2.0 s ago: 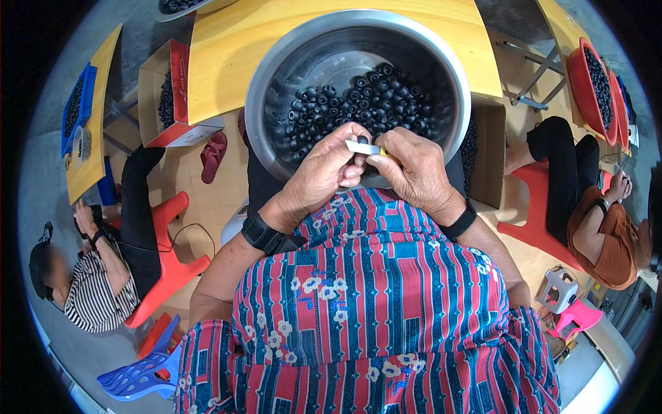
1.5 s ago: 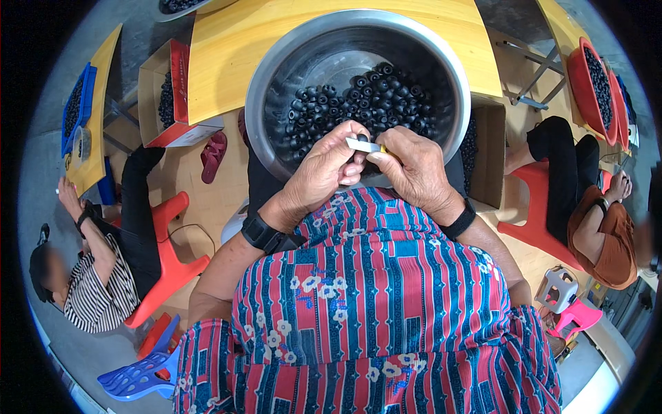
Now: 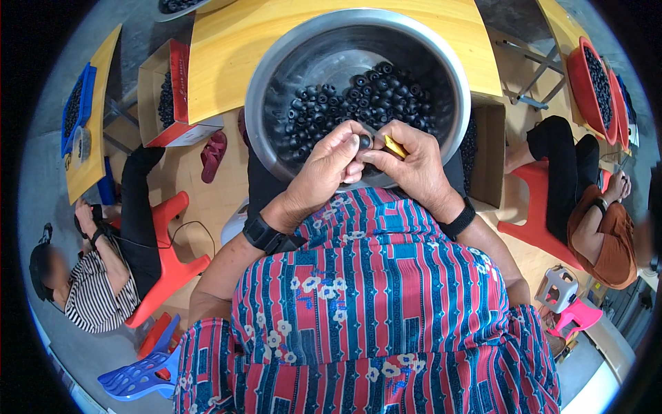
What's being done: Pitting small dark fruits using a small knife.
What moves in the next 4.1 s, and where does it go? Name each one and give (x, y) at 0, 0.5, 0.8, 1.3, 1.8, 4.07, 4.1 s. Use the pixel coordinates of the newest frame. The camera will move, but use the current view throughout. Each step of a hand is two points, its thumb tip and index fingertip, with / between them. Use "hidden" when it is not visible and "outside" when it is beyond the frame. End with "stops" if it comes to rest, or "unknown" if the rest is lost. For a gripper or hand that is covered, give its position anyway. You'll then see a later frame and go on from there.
small yellow-handled knife: (387, 141) (375, 148) (376, 144) (392, 125) (392, 129) (378, 147) (378, 147)
left hand: (355, 134)/(370, 143) (353, 135)/(366, 139) (351, 133)/(364, 141) (340, 122)/(350, 118) (322, 100)/(330, 86) (352, 136)/(366, 137) (352, 136)/(366, 137)
right hand: (365, 156)/(377, 149) (368, 159)/(378, 146) (370, 153)/(380, 144) (388, 133)/(393, 135) (387, 137)/(395, 138) (371, 157)/(380, 148) (371, 157)/(380, 148)

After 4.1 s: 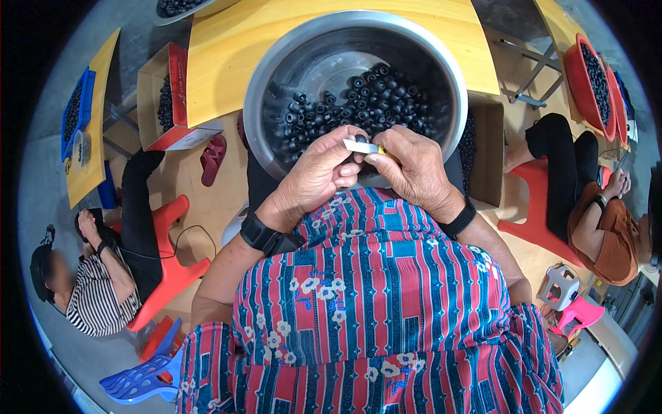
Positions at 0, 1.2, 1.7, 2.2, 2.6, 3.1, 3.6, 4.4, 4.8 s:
small yellow-handled knife: (375, 149) (383, 135) (376, 146) (375, 143) (389, 126) (378, 150) (385, 147) (386, 141) (385, 139)
right hand: (369, 159)/(378, 150) (377, 146)/(379, 143) (370, 155)/(374, 149) (370, 152)/(377, 147) (379, 138)/(379, 128) (371, 156)/(359, 129) (369, 159)/(366, 133) stops

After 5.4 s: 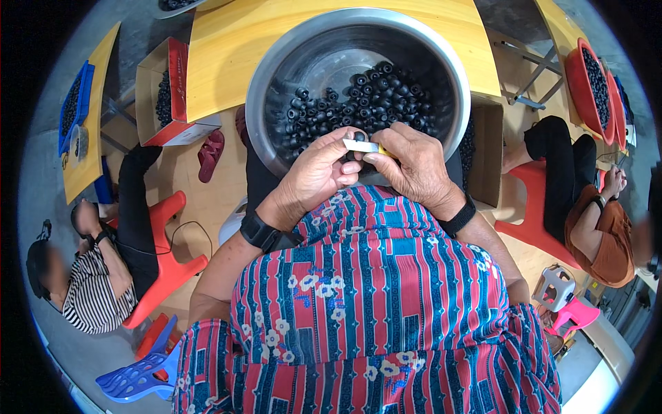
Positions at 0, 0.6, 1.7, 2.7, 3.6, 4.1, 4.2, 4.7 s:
small yellow-handled knife: (375, 148) (386, 129) (397, 121) (389, 136) (377, 147) (376, 149) stops
left hand: (348, 139)/(364, 136) (350, 140)/(366, 143) (326, 104)/(327, 92) (361, 145)/(370, 143) (352, 134)/(365, 140) (354, 138)/(366, 144) stops
right hand: (367, 159)/(377, 146) (379, 138)/(386, 131) (390, 131)/(392, 129) (372, 153)/(370, 128) (371, 156)/(373, 146) (370, 161)/(375, 148) stops

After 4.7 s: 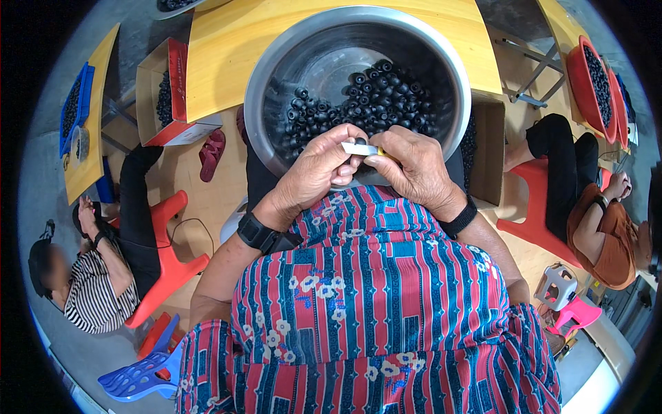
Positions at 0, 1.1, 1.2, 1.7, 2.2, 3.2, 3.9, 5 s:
small yellow-handled knife: (374, 151) (388, 138) (385, 143) (384, 155) (390, 140) (383, 142) (375, 152) (372, 144)
right hand: (369, 162)/(374, 147) (370, 152)/(370, 128) (368, 155)/(366, 130) (379, 156)/(369, 133) (373, 151)/(371, 128) (367, 156)/(365, 135) (369, 163)/(375, 151) (368, 152)/(375, 145)

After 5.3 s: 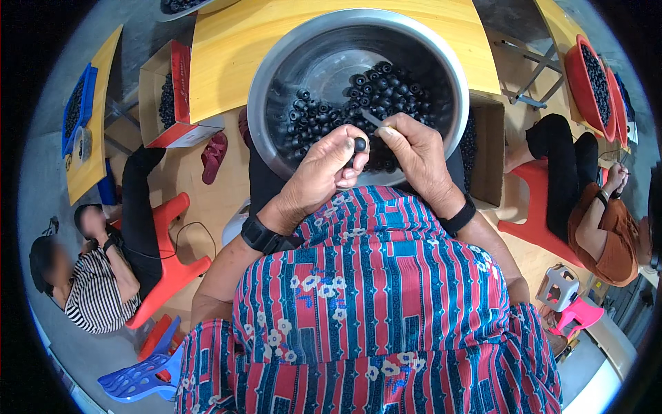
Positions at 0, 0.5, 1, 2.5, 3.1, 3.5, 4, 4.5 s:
small yellow-handled knife: (382, 125) (385, 128) (376, 150) (376, 150) (389, 134) (385, 147) (400, 148) (410, 131)
left hand: (351, 137)/(364, 150) (356, 140)/(367, 146) (352, 136)/(365, 146) (351, 137)/(365, 146) (349, 135)/(365, 143) (352, 136)/(367, 135) (344, 128)/(359, 129) (357, 98)/(352, 96)
right hand: (380, 134)/(384, 133) (374, 140)/(379, 139) (368, 161)/(376, 151) (370, 158)/(379, 152) (375, 145)/(375, 131) (375, 150)/(367, 128) (382, 149)/(387, 139) (390, 136)/(397, 129)

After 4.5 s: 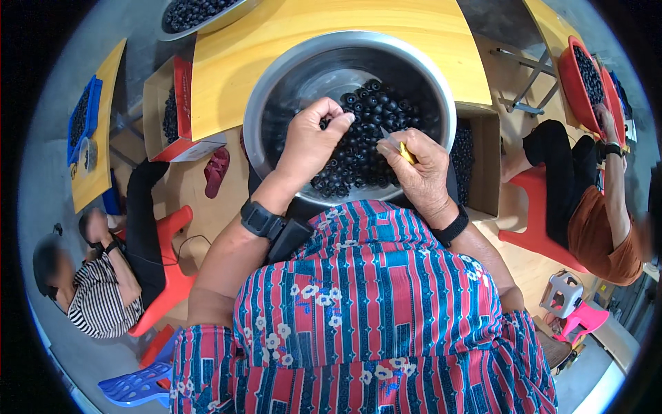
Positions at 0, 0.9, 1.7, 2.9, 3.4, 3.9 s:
small yellow-handled knife: (399, 146) (388, 151) (377, 159) (368, 161) stops
left hand: (348, 115)/(344, 114) (343, 146)/(354, 144) (344, 149)/(362, 156) stops
right hand: (380, 152)/(386, 144) (368, 159)/(369, 144) (361, 171)/(359, 150) (361, 172)/(368, 160) stops

